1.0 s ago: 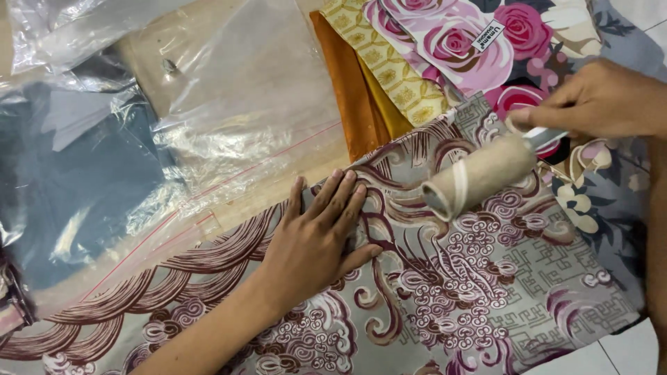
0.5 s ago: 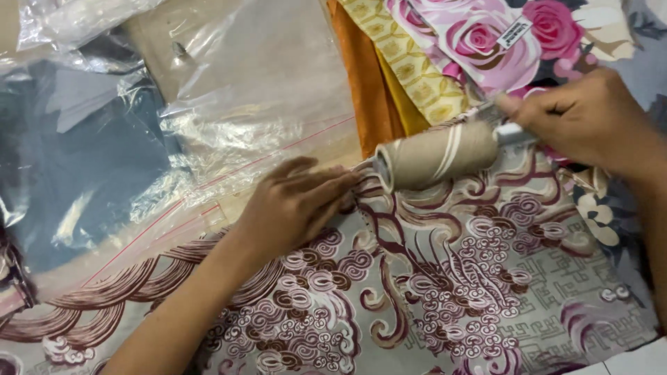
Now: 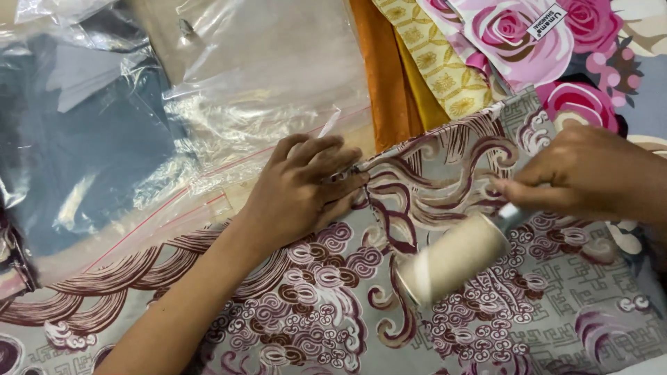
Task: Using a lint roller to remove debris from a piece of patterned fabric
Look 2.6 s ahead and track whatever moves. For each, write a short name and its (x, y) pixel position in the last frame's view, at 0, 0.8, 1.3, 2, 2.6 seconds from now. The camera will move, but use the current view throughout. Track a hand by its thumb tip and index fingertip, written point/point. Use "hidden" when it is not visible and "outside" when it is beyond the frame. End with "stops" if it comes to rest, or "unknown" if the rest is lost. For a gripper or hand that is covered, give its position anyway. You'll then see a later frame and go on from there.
lint roller with beige roll: (459, 255) (442, 126) (461, 113) (474, 276) (462, 235)
left hand: (357, 193)/(366, 176) (363, 181)/(371, 168) (369, 186)/(360, 168) (366, 178)/(355, 171) (368, 180)/(355, 169)
right hand: (506, 195)/(522, 209) (527, 88)/(535, 108) (547, 69)/(556, 109) (509, 215)/(538, 233) (547, 207)/(549, 213)

